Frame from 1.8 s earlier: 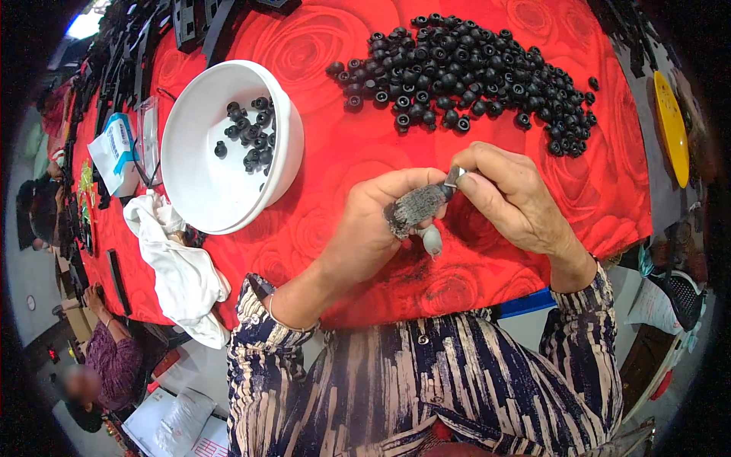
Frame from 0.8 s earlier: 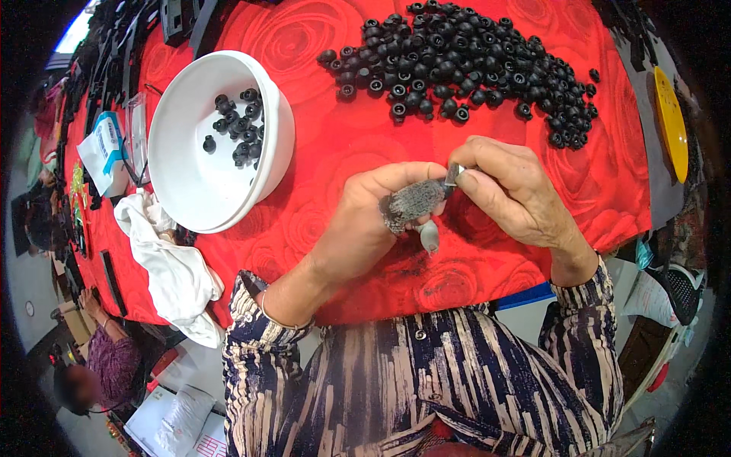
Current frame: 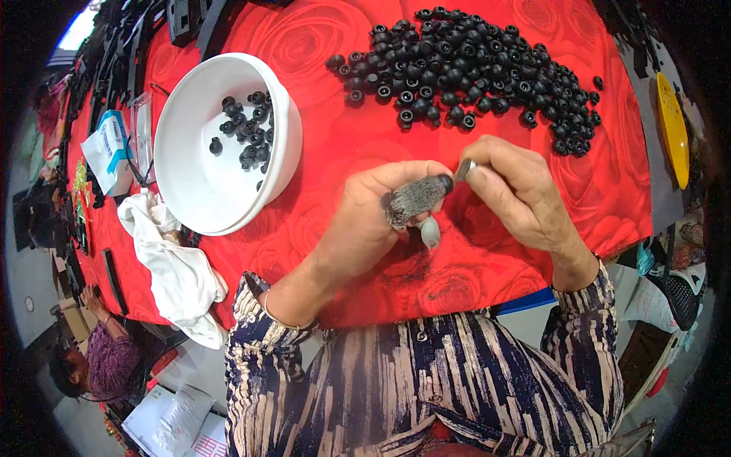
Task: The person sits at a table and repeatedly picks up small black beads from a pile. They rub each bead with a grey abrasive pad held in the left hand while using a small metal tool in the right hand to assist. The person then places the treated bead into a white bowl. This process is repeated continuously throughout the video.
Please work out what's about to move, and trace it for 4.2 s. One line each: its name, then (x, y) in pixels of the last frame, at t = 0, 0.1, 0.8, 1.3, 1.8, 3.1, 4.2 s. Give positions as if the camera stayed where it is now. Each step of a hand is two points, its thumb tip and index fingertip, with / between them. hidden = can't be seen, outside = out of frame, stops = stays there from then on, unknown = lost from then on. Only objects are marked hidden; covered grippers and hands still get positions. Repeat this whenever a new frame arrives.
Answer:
small metal blade tool: (464, 170) (463, 167) (458, 177) (447, 207) (471, 213) (474, 128) (488, 200)
black plastic bead: (445, 183) (446, 182) (449, 191) (435, 171) (458, 197) hidden hidden
left hand: (426, 187)/(444, 170) (432, 191)/(449, 172) (427, 195)/(449, 178) (422, 185)/(441, 165) (434, 202)/(449, 189) (223, 149)/(217, 107) (408, 182)/(436, 187)
right hand: (469, 179)/(466, 172) (470, 174)/(467, 168) (467, 181)/(464, 175) (453, 212)/(454, 201) (457, 211)/(456, 177) (464, 130)/(471, 109) (434, 197)/(433, 176)

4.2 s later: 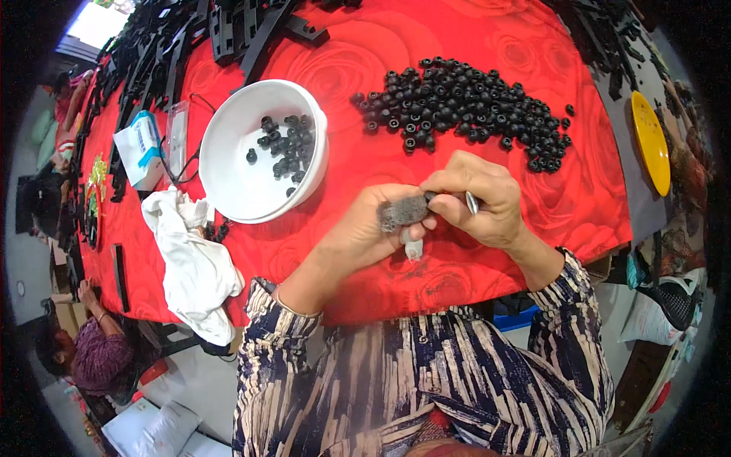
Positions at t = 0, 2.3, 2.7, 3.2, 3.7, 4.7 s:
small metal blade tool: (472, 203) (438, 182) stops
right hand: (430, 203)/(429, 186) (447, 182)/(442, 182) (445, 186)/(441, 183) stops

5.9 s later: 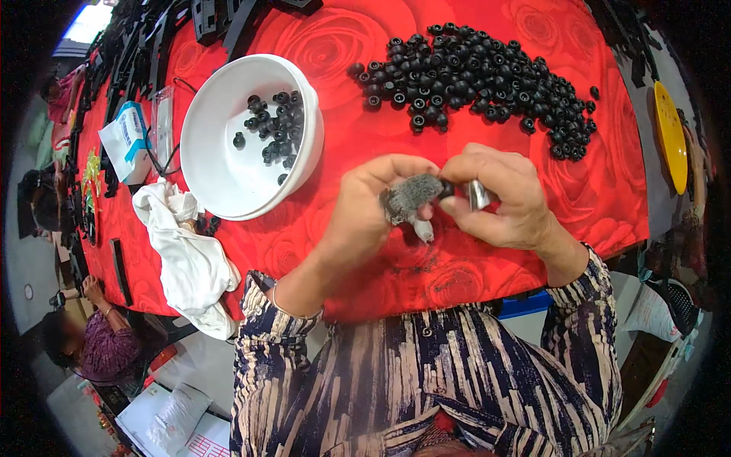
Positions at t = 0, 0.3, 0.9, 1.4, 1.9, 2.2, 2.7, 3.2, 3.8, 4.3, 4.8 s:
small metal blade tool: (476, 194) (478, 223) (474, 234) (463, 163) (447, 162) (446, 163) (448, 163) (446, 166) (447, 170) (457, 170) (487, 213)
black plastic bead: (445, 189) (444, 209) (437, 182) (435, 176) (438, 176) (438, 177) (439, 176) (437, 178) (439, 181) (429, 168) (448, 200)
left hand: (423, 184)/(435, 171) (424, 203)/(442, 198) (423, 189)/(438, 174) (417, 184)/(433, 162) (418, 181)/(437, 165) (417, 182)/(436, 165) (418, 182)/(437, 165) (418, 187)/(435, 169) (420, 185)/(437, 170) (408, 172)/(429, 158) (426, 200)/(448, 197)
right hand: (452, 203)/(445, 177) (455, 223)/(437, 190) (451, 206)/(448, 176) (463, 167)/(453, 160) (454, 164)/(450, 162) (455, 165)/(449, 162) (457, 165)/(450, 162) (455, 167)/(449, 164) (455, 174)/(450, 170) (459, 179)/(452, 168) (446, 213)/(443, 181)

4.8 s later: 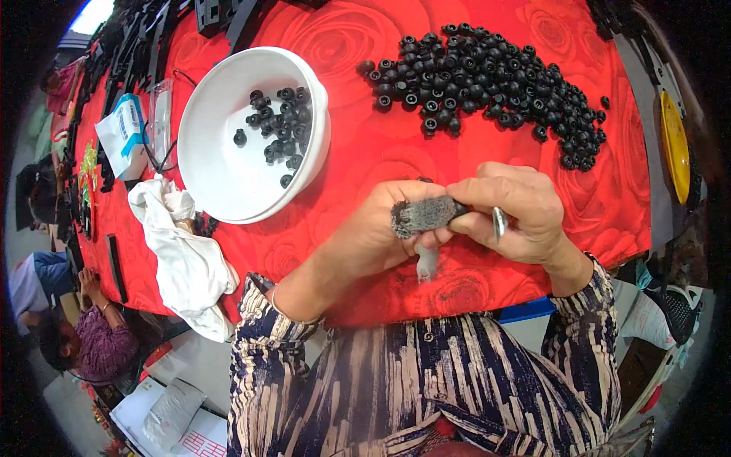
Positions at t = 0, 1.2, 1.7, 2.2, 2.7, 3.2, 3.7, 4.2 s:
small metal blade tool: (499, 223) (466, 172) (460, 181) stops
black plastic bead: (459, 208) (453, 194) (453, 198) stops
left hand: (436, 206)/(459, 204) (431, 199)/(455, 179) (429, 194)/(453, 183) (435, 198)/(454, 184) (434, 199)/(458, 188) (433, 197)/(457, 189) (435, 204)/(457, 191) (437, 203)/(457, 193)
right hand: (457, 221)/(456, 189) (474, 181)/(463, 170) (470, 185)/(461, 179) (469, 189)/(461, 182) stops

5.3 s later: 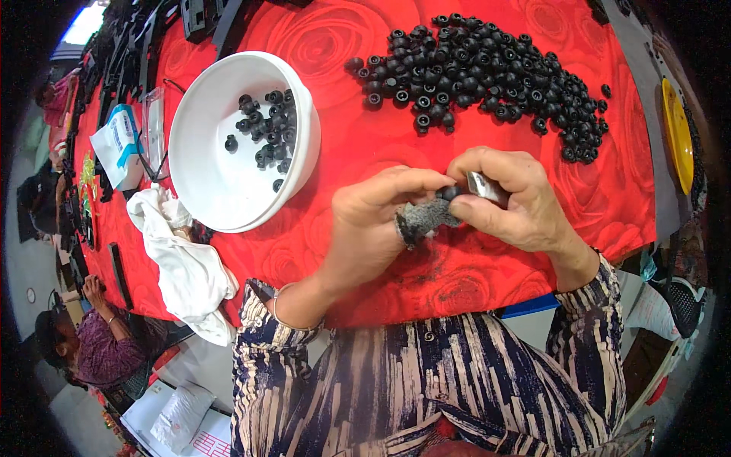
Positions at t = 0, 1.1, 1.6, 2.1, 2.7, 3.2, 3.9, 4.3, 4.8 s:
small metal blade tool: (483, 187) (488, 255) (463, 172) (455, 176) (456, 180) (483, 222) (491, 187) (470, 171) (463, 184)
black plastic bead: (450, 193) (448, 194) (442, 188) (447, 193) (448, 193) (462, 202) hidden hidden hidden
left hand: (438, 205)/(446, 177) (432, 199)/(454, 185) (426, 194)/(447, 178) (432, 195)/(450, 183) (431, 199)/(450, 185) (441, 216)/(457, 192) (250, 148)/(228, 108) (392, 182)/(406, 158) (403, 185)/(410, 158)
right hand: (456, 207)/(459, 184) (468, 223)/(462, 198) (473, 178)/(462, 168) (466, 182)/(457, 174) (465, 188)/(459, 178) (456, 215)/(458, 180) (460, 160)/(466, 153) (450, 156)/(457, 142) (448, 175)/(450, 156)

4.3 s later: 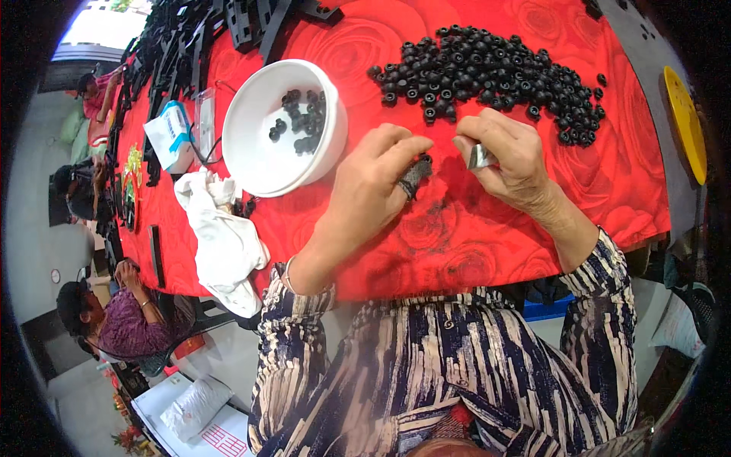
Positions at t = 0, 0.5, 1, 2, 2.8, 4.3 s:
small metal blade tool: (480, 157) (475, 170) (479, 188) (485, 218) (466, 167) (461, 170)
black plastic bead: (426, 160) (436, 168) (447, 177) (454, 188) (450, 179) (454, 183)
left hand: (414, 168)/(425, 147) (426, 174)/(431, 150) (430, 173)/(447, 177) (440, 185)/(460, 185) (438, 186)/(454, 170) (438, 186)/(454, 172)
right hand: (462, 145)/(466, 131) (463, 163)/(462, 144) (453, 190)/(448, 162) (465, 207)/(454, 174) (474, 167)/(466, 166) (470, 173)/(465, 168)

